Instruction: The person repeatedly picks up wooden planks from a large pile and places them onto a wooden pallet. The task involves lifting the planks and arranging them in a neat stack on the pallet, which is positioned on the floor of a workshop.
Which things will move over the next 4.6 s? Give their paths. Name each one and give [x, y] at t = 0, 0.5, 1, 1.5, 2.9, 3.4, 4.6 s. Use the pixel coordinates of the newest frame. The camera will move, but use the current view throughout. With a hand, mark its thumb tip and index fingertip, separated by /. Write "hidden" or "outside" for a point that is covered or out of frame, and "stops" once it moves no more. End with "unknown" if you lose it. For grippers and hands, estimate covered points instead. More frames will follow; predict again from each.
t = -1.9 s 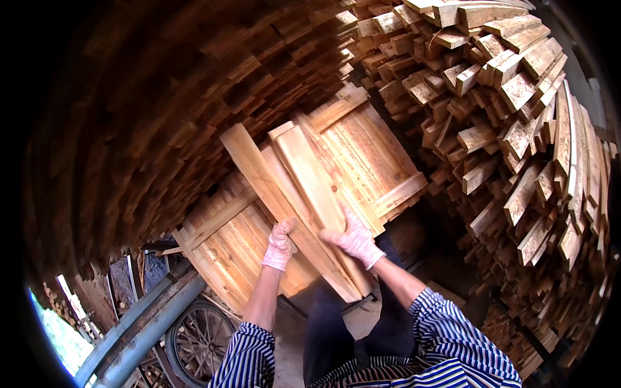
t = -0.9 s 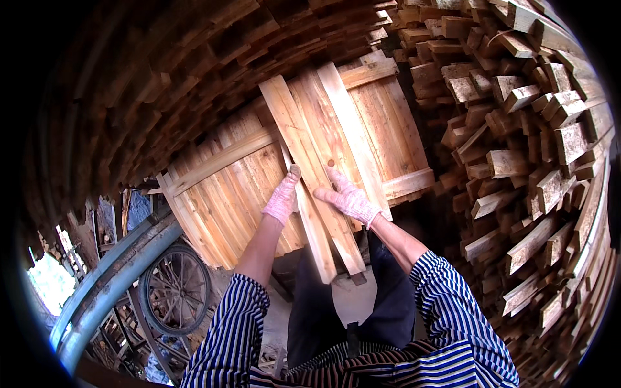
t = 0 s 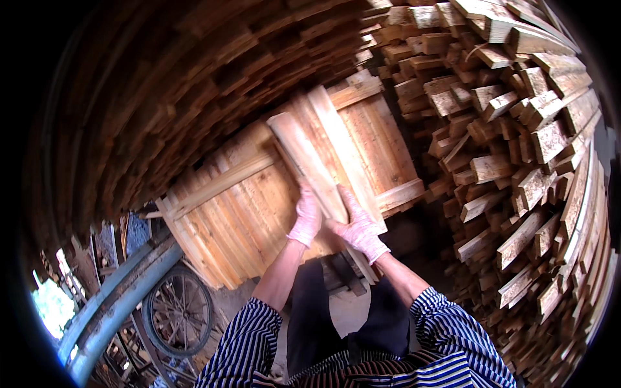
bundle of wooden planks: [320, 189] [336, 164] [351, 148] stops
long wooden plank: hidden [314, 195] [235, 211] [210, 190] hidden hidden hidden
bundle of wooden planks: hidden hidden hidden hidden [584, 217] [587, 191] [532, 262]
left hand: [301, 176]/[315, 176] [332, 178]/[298, 177] [220, 216]/[228, 205] [192, 214]/[189, 197] [572, 220]/[553, 199] [580, 195]/[565, 185] [522, 309]/[509, 249]
right hand: [330, 221]/[346, 182] [363, 164]/[376, 137] [276, 217]/[256, 202] [224, 187]/[211, 188] [568, 252]/[557, 257] [581, 211]/[553, 222] [544, 291]/[521, 237]

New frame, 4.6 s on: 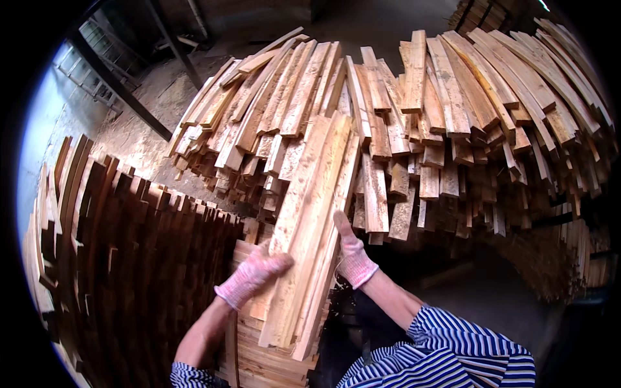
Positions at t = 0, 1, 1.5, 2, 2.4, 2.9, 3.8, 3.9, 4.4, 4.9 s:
bundle of wooden planks: [309, 233] [246, 328] [280, 297] [280, 291] [283, 293] [283, 298] [278, 290] [281, 275] [280, 285] [280, 292]
left hand: [295, 261]/[294, 245] [268, 338]/[252, 322] [271, 308]/[275, 304] [273, 301]/[278, 302] [272, 304]/[277, 303] [269, 298]/[281, 295] [259, 296]/[276, 285] [267, 278]/[284, 272] [276, 277]/[263, 302] [274, 282]/[264, 297]
right hand: [339, 226]/[316, 224] [272, 329]/[257, 298] [291, 304]/[286, 279] [293, 287]/[283, 269] [292, 251]/[283, 241] [284, 307]/[278, 283] [294, 307]/[284, 283] [296, 289]/[286, 267] [291, 241]/[282, 232] [281, 267]/[270, 257]

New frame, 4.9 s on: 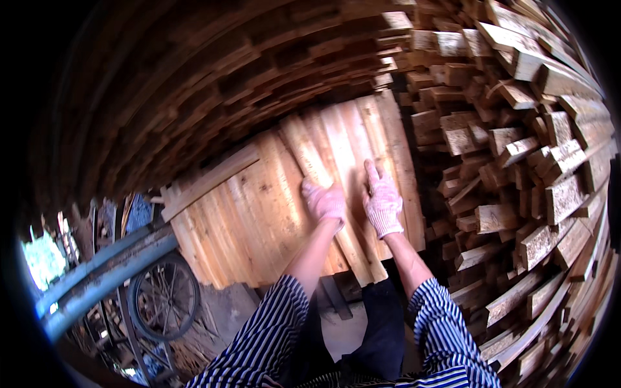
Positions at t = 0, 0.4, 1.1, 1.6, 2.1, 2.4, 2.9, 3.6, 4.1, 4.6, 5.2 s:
long wooden plank: [209, 181] [209, 181] [209, 181] [209, 181] [214, 170] [228, 161] [235, 160] [212, 176] stops
pair of wooden planks: hidden [338, 218] [349, 272] [312, 248] [310, 170] [326, 140] [332, 139] [323, 129] stops
bundle of wooden planks: hidden hidden hidden hidden hidden hidden hidden [580, 261] [591, 271] [589, 301] [581, 326]
left hand: [342, 183]/[310, 179] [344, 212]/[342, 195] [293, 329]/[294, 306] [223, 236]/[206, 222] [198, 189]/[196, 170] [203, 186]/[201, 164] [206, 187]/[194, 169] [353, 298]/[354, 269] [574, 279]/[578, 246] [542, 331]/[555, 308] [507, 333]/[532, 291]
right hand: [372, 188]/[378, 163] [328, 252]/[350, 220] [340, 273]/[342, 265] [286, 274]/[309, 256] [309, 168]/[300, 160] [324, 139]/[318, 131] [320, 155]/[317, 138] [595, 261]/[605, 267] [571, 280]/[588, 278] [566, 324]/[571, 311] unknown

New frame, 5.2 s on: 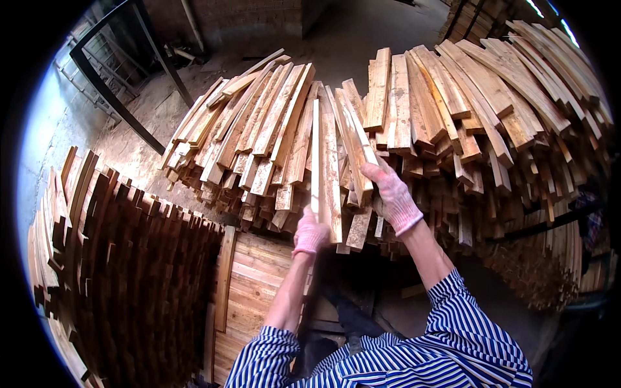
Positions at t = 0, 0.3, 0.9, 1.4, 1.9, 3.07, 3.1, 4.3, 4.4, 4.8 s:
bundle of wooden planks: [338, 160] [351, 183] [350, 234] [258, 260] [254, 323] [281, 329] [281, 328] outside stops
left hand: [333, 229]/[315, 207] [353, 231]/[321, 202] [339, 242]/[341, 239] [244, 272]/[251, 253] [262, 324]/[253, 316] [283, 379]/[271, 371] [283, 380]/[270, 371] [348, 356]/[371, 348] outside [392, 236]/[457, 178]
right hand: [364, 178]/[366, 158] [380, 218]/[379, 191] [349, 293]/[364, 251] [352, 336]/[340, 294] [270, 321]/[257, 301] [297, 294]/[288, 295] [296, 294]/[288, 295] [374, 283]/[393, 256] [365, 261]/[382, 233] [304, 156]/[325, 135]

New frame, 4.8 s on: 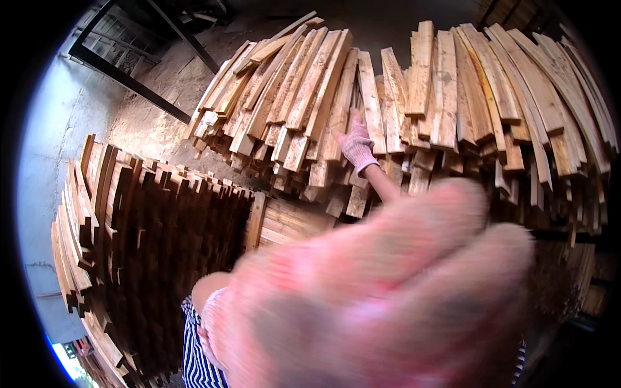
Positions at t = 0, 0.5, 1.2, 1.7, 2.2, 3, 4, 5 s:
bundle of wooden planks: [328, 102] [314, 100] [334, 93] [305, 176] [236, 241] [238, 286] [253, 331] [253, 336]
left hand: [433, 315]/[510, 316] [264, 148]/[276, 158] [328, 95]/[328, 103] [294, 174]/[302, 181] [251, 271]/[243, 252] [260, 292]/[258, 283] [258, 339]/[256, 345] [252, 342]/[248, 345]
right hand: [335, 127]/[359, 105] [295, 94]/[338, 88] [344, 90]/[355, 98] [320, 173]/[328, 175] [279, 269]/[267, 235] [264, 283]/[249, 262] [268, 325]/[252, 315] [266, 334]/[259, 321]

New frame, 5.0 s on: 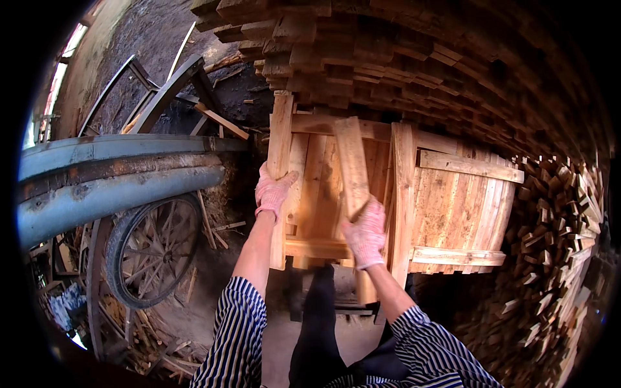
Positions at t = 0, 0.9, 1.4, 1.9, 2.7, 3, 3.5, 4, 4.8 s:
bundle of wooden planks: [340, 194] [349, 189] [345, 194] [286, 187] [305, 199] [385, 184] stops
bundle of wooden planks: hidden hidden hidden hidden hidden [584, 268] [586, 272] [589, 292] [607, 259]
left hand: [288, 175]/[268, 163] [275, 169]/[266, 160] [278, 167]/[270, 158] [277, 168]/[267, 158] [268, 165]/[249, 160] [380, 189]/[362, 176] [567, 238]/[555, 233] [580, 274]/[577, 267] [572, 277]/[579, 237]
right hand: [345, 216]/[370, 196] [397, 195]/[421, 173] [401, 197]/[425, 176] [306, 183]/[325, 159] [383, 216]/[403, 202] [524, 273]/[534, 269] [571, 247]/[573, 264] [579, 266]/[568, 268] [539, 275]/[555, 247]

